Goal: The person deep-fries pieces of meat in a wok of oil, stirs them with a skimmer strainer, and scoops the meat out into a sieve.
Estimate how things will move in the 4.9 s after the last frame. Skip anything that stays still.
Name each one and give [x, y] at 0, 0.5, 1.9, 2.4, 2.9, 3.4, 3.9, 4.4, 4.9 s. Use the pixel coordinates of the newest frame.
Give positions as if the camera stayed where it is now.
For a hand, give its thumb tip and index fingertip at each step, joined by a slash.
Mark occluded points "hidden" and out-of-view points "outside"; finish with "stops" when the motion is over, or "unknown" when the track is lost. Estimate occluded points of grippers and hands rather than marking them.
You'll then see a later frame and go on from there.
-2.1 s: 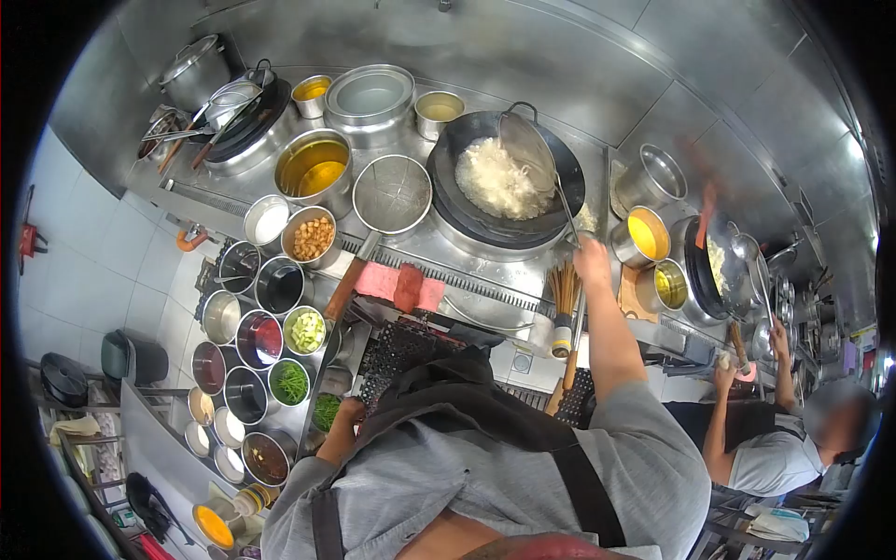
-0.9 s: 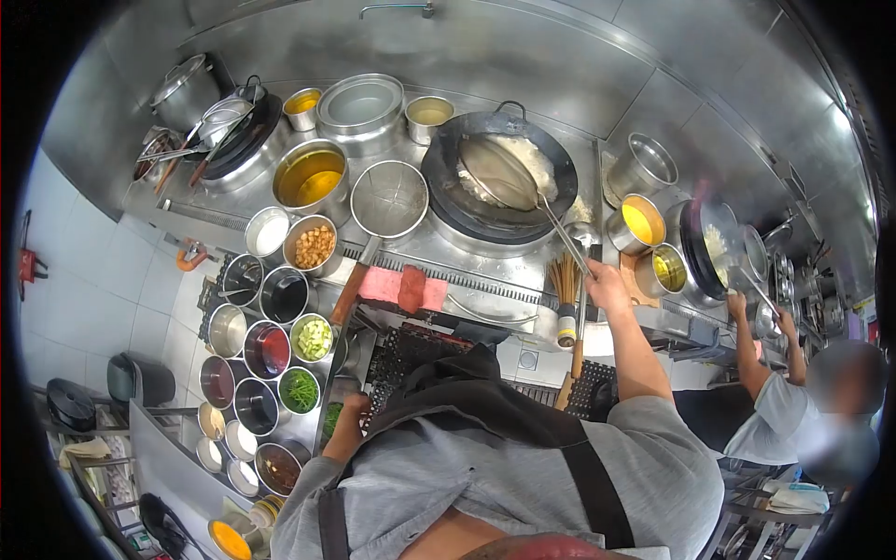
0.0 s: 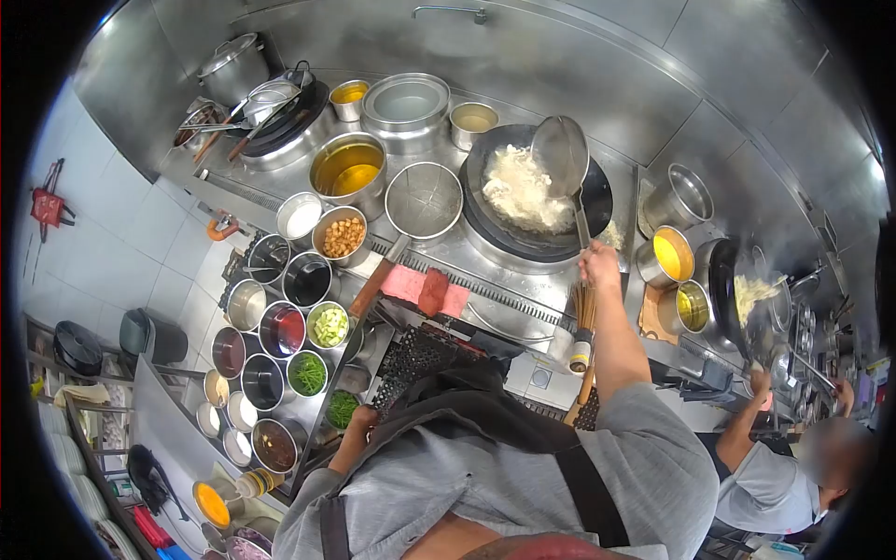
long-handled mesh skimmer: [561, 158] [584, 193] [621, 155] [635, 194] [552, 165] [543, 178] [552, 156] [508, 162] [572, 181]
right hand: [584, 253]/[584, 249] [592, 272]/[591, 273] [639, 263]/[641, 250] [648, 263]/[649, 258] [590, 267]/[586, 259] [599, 283]/[598, 266] [608, 274]/[607, 258] [573, 252]/[569, 238] [628, 295]/[628, 278]

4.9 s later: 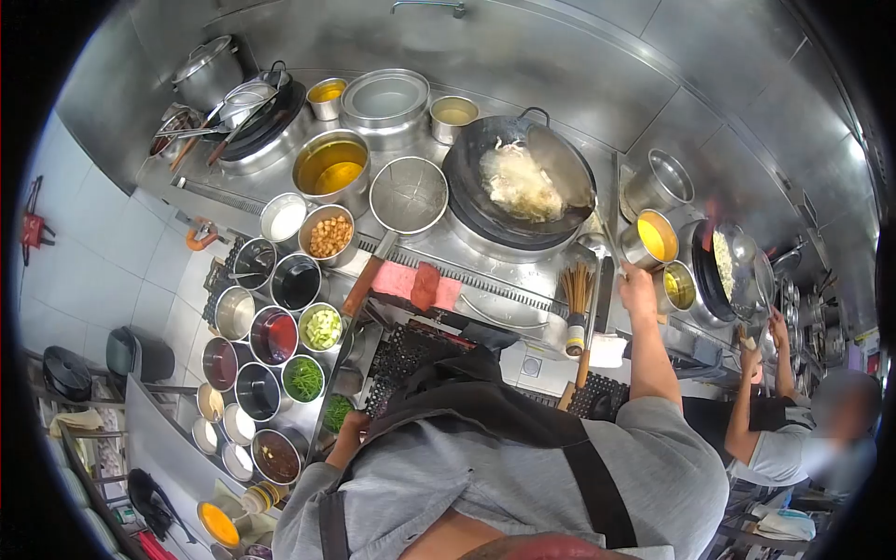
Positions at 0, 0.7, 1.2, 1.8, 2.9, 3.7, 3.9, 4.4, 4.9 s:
long-handled mesh skimmer: [561, 168] [558, 140] [532, 172] [519, 180] hidden hidden hidden hidden hidden
left hand: [369, 423]/[371, 425] [374, 428]/[375, 431] [373, 417]/[374, 419] [368, 418]/[368, 415] [417, 478]/[419, 480] [476, 530]/[478, 526] [490, 519]/[491, 515] [492, 486]/[494, 480] [459, 492]/[465, 488]
right hand: [620, 276]/[619, 260] [588, 232]/[589, 215] [587, 259]/[585, 237] [521, 282]/[525, 267] [359, 408]/[353, 408] unknown

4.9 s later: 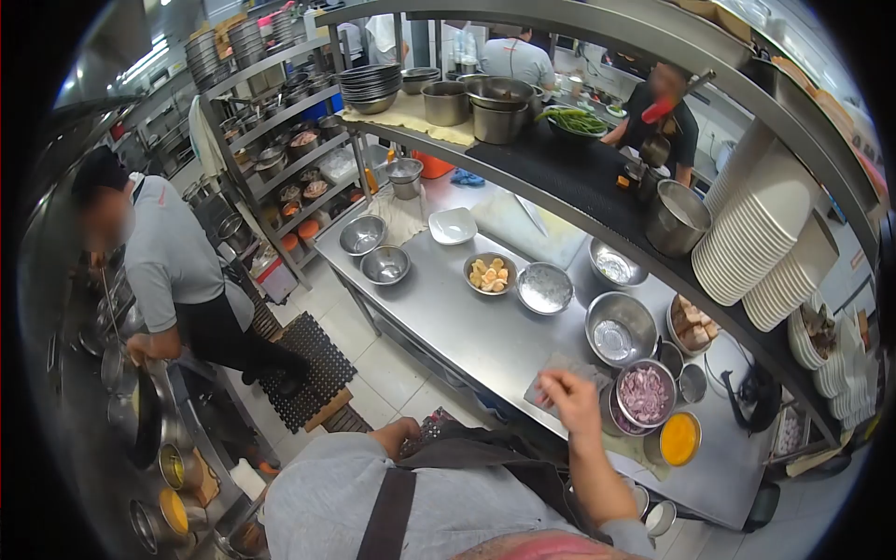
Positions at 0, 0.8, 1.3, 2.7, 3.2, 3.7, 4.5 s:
left hand: [420, 440]/[415, 437] [425, 437]/[419, 435] [426, 432]/[422, 432] [436, 431]/[431, 429] [435, 432]/[429, 429] [433, 428]/[430, 428] [379, 275]/[379, 278]
right hand: [548, 382]/[543, 378] [547, 445]/[544, 444] [545, 444]/[543, 444] [551, 445]/[550, 447] [551, 442]/[549, 447] [545, 441]/[544, 446] [500, 402]/[503, 408]

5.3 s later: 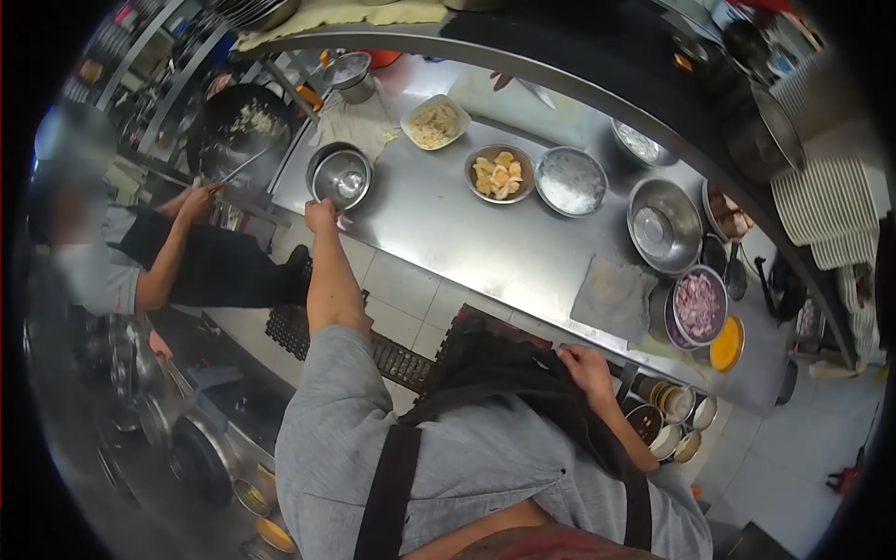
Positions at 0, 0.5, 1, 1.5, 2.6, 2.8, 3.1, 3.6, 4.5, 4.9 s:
small steel bowl: [342, 179] [378, 206] [569, 175] [579, 120] hidden hidden hidden hidden hidden hidden
small steel bowl: [333, 160] [390, 202] [575, 178] [574, 126] hidden hidden hidden hidden hidden hidden
left hand: [328, 203]/[322, 201] [374, 233]/[370, 234] [556, 197]/[552, 193] [558, 143]/[556, 145] [596, 306]/[599, 299] [590, 309]/[599, 298] [579, 316]/[595, 301] [568, 315]/[586, 301] [555, 417]/[563, 421] [528, 399]/[532, 396]
right hand: [562, 353]/[563, 352] [582, 362]/[582, 361] [600, 378]/[599, 375] [621, 406]/[619, 404] [612, 395]/[611, 392] [619, 410]/[619, 408] [605, 398]/[604, 395] [588, 380]/[590, 380] [504, 514]/[504, 511] outside

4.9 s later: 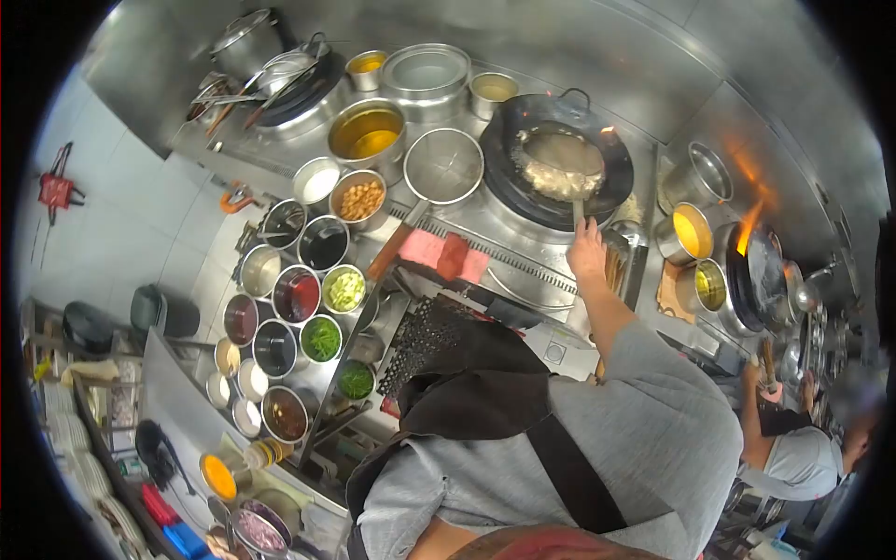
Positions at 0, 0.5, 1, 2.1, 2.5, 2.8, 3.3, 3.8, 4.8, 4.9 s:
long-handled mesh skimmer: [564, 162] [604, 134] [576, 150] [552, 163] [585, 139] [574, 127] [537, 127] [574, 144] [553, 152] [560, 153]
pale meat pieces: [561, 171] [561, 171] [540, 153] [533, 163] [552, 156] [550, 154] [541, 161] [548, 160] [556, 163] [559, 162]
left hand: [403, 426]/[398, 425] [373, 393]/[369, 397] [364, 413]/[360, 412] [374, 411]/[372, 411] [376, 409]/[372, 407] [371, 399]/[368, 402] [379, 403]/[377, 401] [373, 397]/[375, 398] [374, 394]/[372, 397] [371, 389]/[368, 393]
right hand: [574, 243]/[580, 218] [630, 242]/[633, 227] [563, 214]/[562, 218] [624, 267]/[620, 254] [631, 252]/[628, 238] [614, 206]/[609, 195] [604, 223]/[600, 206] [633, 255]/[632, 239] [610, 257]/[609, 240] [614, 255]/[614, 238]

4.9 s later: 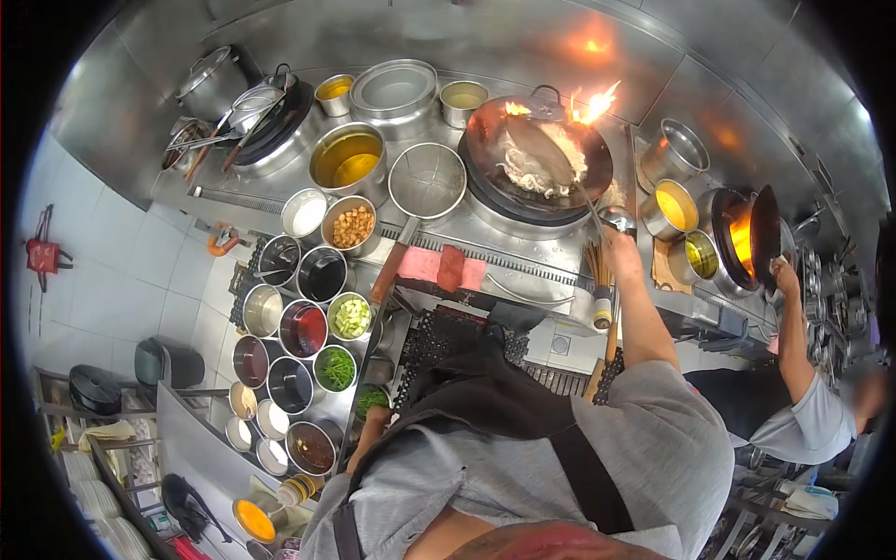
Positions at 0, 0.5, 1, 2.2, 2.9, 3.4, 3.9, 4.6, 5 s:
long-handled mesh skimmer: [540, 153] [542, 134] [586, 140] [601, 132] [572, 123] [643, 124] [611, 116] [523, 144] [579, 155]
left hand: [390, 409]/[387, 413] [394, 422]/[392, 427] [400, 425]/[397, 428] [396, 405]/[397, 409] [401, 420]/[399, 423] [405, 379]/[400, 382] [403, 400]/[400, 402] [399, 412]/[396, 415] [397, 425]/[395, 427]
right hand: [607, 243]/[605, 227] [587, 199]/[580, 191] [605, 219]/[602, 216] [621, 227]/[619, 222] [593, 202]/[594, 203] [650, 210]/[649, 213] [646, 227]/[646, 216] [592, 238]/[588, 225] [641, 251]/[638, 233]

